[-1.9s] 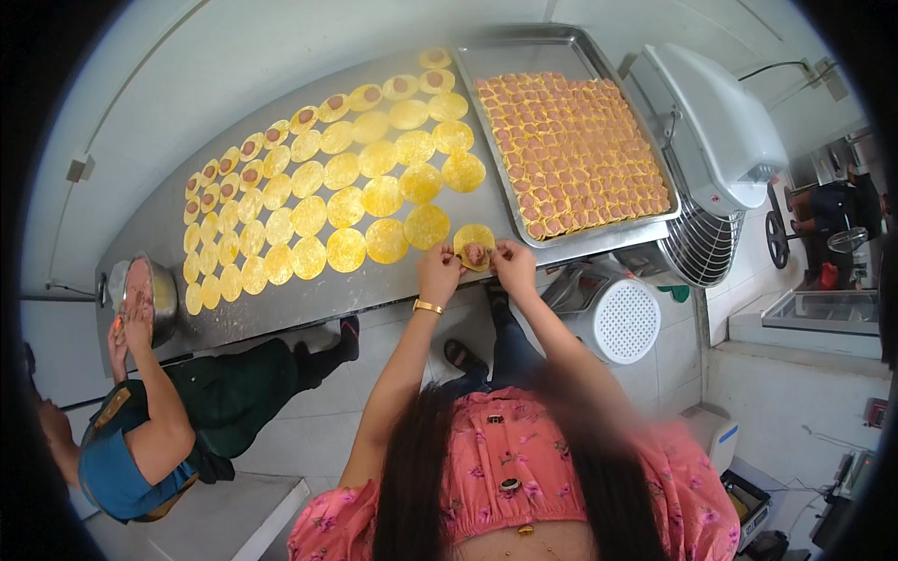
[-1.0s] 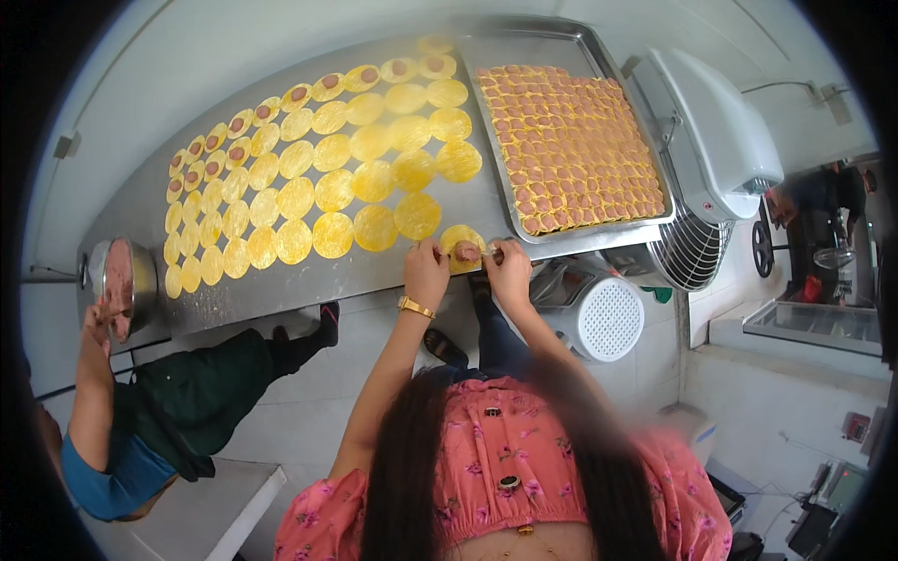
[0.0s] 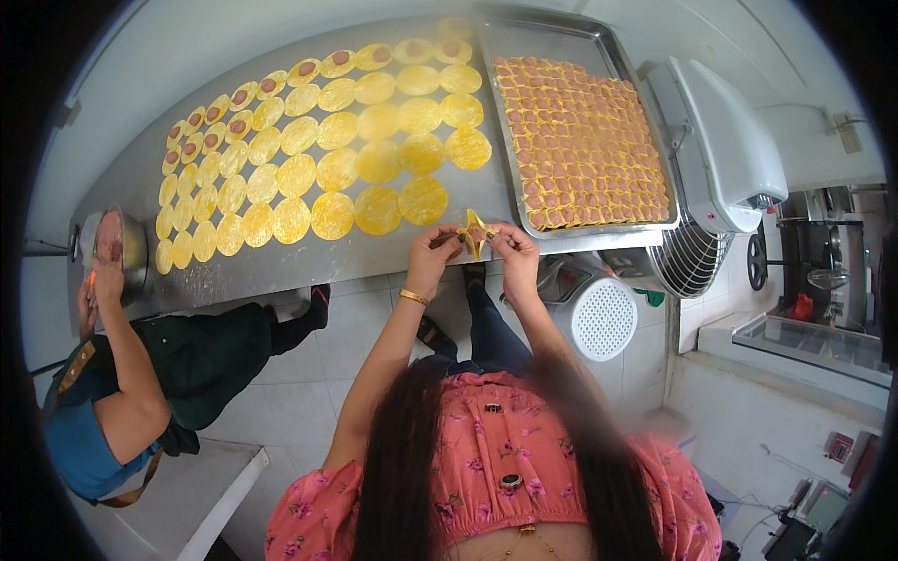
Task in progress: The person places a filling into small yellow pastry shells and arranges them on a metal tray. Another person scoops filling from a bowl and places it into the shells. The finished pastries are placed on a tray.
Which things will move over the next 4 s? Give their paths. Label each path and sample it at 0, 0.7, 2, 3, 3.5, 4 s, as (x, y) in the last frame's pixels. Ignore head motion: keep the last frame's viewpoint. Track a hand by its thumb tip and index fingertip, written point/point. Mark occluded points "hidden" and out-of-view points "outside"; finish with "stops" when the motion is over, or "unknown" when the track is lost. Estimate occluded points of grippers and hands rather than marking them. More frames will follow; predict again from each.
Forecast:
left hand: (459, 237)/(460, 227) (460, 236)/(457, 221) (459, 256)/(457, 247) (466, 254)/(466, 235) stops

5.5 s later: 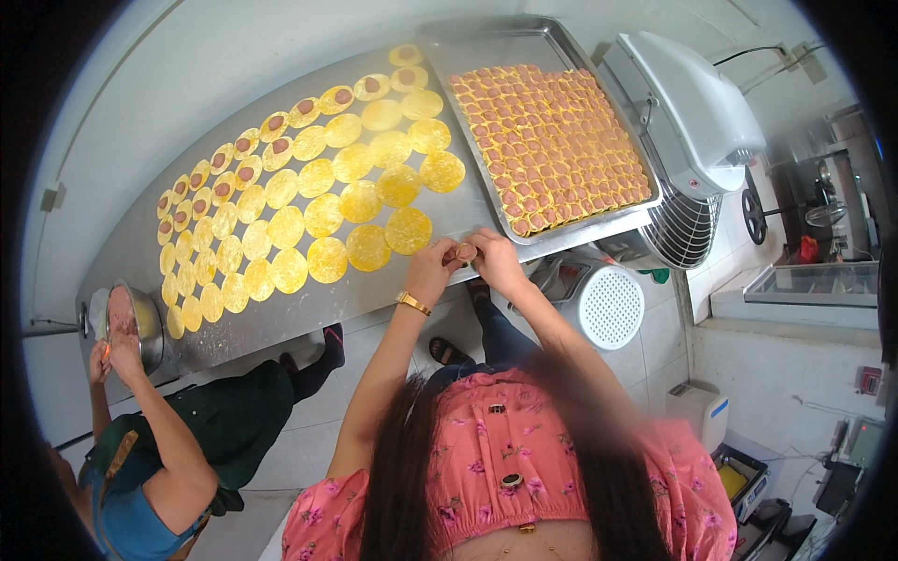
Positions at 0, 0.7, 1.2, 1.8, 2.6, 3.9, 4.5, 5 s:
yellow pastry shell with meat filling: (466, 252) (464, 252) (526, 118) (536, 75) (538, 73) (548, 65) hidden hidden
yellow pastry shell with meat filling: (406, 55) (406, 55) (406, 55) (406, 55) (406, 55) (401, 113) (453, 252) (453, 248)
left hand: (459, 265)/(456, 246) (454, 259)/(450, 249) (415, 289)/(415, 277) (420, 304)/(419, 293) (370, 75)/(364, 72) (374, 116)/(391, 108) (428, 259)/(433, 249) (439, 260)/(438, 249)
right hand: (473, 256)/(466, 241) (475, 259)/(467, 240) (529, 132)/(527, 113) (540, 83)/(527, 77) (545, 74)/(527, 72) (497, 90)/(493, 88) (470, 246)/(464, 242) (470, 253)/(465, 241)

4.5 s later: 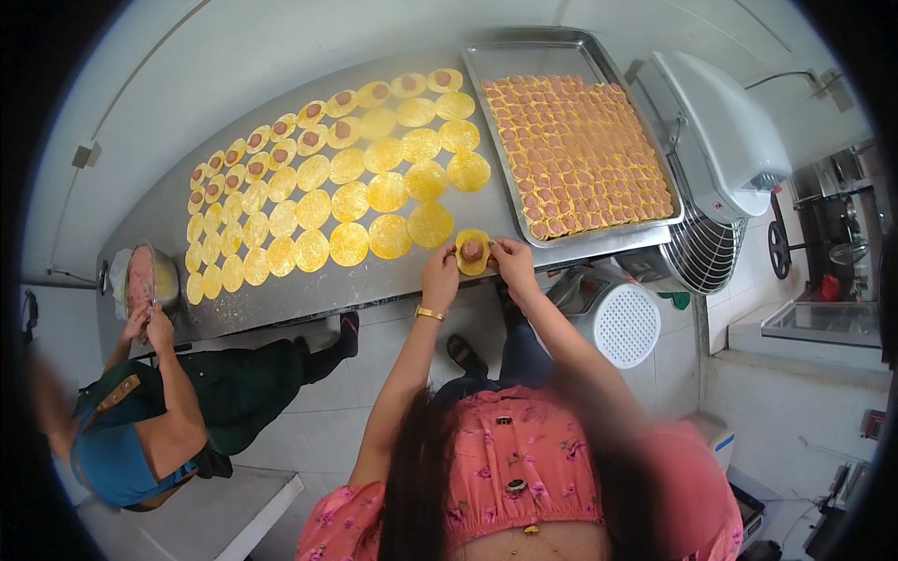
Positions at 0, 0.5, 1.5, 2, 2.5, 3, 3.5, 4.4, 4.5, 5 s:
left hand: (448, 255)/(453, 246) (458, 256)/(458, 246) (472, 271)/(469, 248) (480, 272)/(474, 257) (476, 274)/(471, 259) (478, 269)/(475, 252) (476, 266)/(471, 250) (472, 254)/(467, 241) (473, 257)/(467, 243) (470, 261)/(466, 244)
right hand: (489, 247)/(484, 242) (489, 253)/(485, 241) (493, 262)/(487, 245) (503, 267)/(491, 250) (498, 263)/(484, 244) (494, 269)/(484, 248) (495, 260)/(490, 241) (491, 249)/(480, 237) stops

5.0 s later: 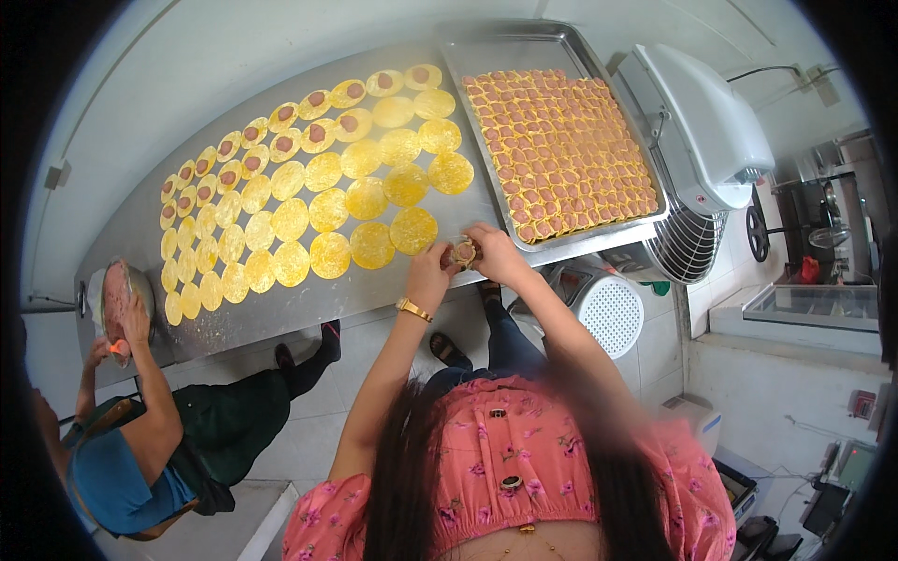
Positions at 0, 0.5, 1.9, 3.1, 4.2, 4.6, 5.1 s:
yellow pastry shell with meat filling: (464, 251) (463, 254) (463, 252) (560, 83) (556, 85) (551, 87) (547, 87)
yellow pastry shell with meat filling: (422, 77) (422, 77) (422, 77) (422, 77) (418, 67) (417, 48) (424, 101)
left hand: (455, 265)/(450, 248) (462, 264)/(454, 254) (454, 265)/(451, 253) (392, 79)/(398, 76) (396, 68)/(395, 72) (380, 53)/(392, 56) (381, 109)/(397, 106)
right hand: (471, 251)/(467, 242) (475, 256)/(464, 243) (470, 255)/(461, 241) (570, 84)/(557, 78) (561, 85)/(547, 80) (561, 83)/(547, 81) (555, 80)/(552, 84)

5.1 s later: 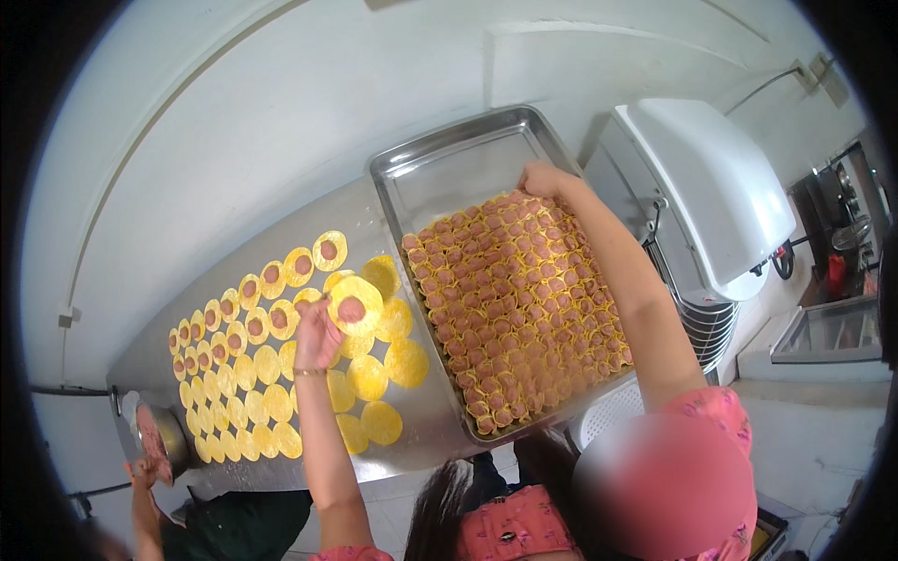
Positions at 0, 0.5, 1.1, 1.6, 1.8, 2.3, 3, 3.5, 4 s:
yellow pastry shell with meat filling: (354, 307) (413, 408) (433, 426) (433, 435) stops
left hand: (325, 300)/(340, 291) (386, 405)/(395, 386) (408, 420)/(413, 406) (424, 433)/(424, 421) (419, 436)/(417, 428) (425, 444)/(421, 434) (426, 447)/(421, 432) (423, 447)/(419, 433) (432, 443)/(423, 432)
right hand: (524, 185)/(523, 188) (460, 293)/(458, 285) (453, 416)/(451, 409) (452, 431)/(446, 420) (445, 441)/(442, 428) (453, 439)/(445, 423) (450, 440)/(436, 429) stops

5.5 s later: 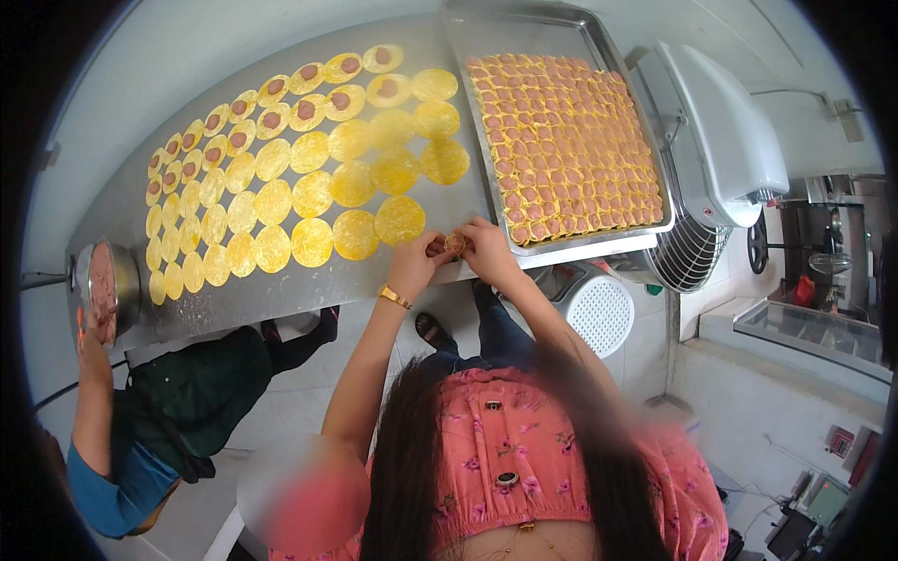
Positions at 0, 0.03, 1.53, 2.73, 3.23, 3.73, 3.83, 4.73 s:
yellow pastry shell with meat filling: (455, 244) (454, 243) (450, 243) (443, 242) (603, 60) (583, 72) (583, 74) (573, 72)
left hand: (449, 255)/(443, 242) (449, 254)/(443, 241) (445, 255)/(441, 238) (441, 253)/(437, 241) (392, 280)/(389, 268) (397, 306)/(394, 293) (401, 301)/(399, 288) (406, 311)/(401, 297)
right hand: (465, 248)/(456, 233) (465, 247)/(455, 233) (462, 247)/(451, 231) (454, 249)/(445, 234) (600, 68)/(597, 55) (587, 74)/(575, 68) (586, 74)/(574, 69) (574, 47)/(562, 38)

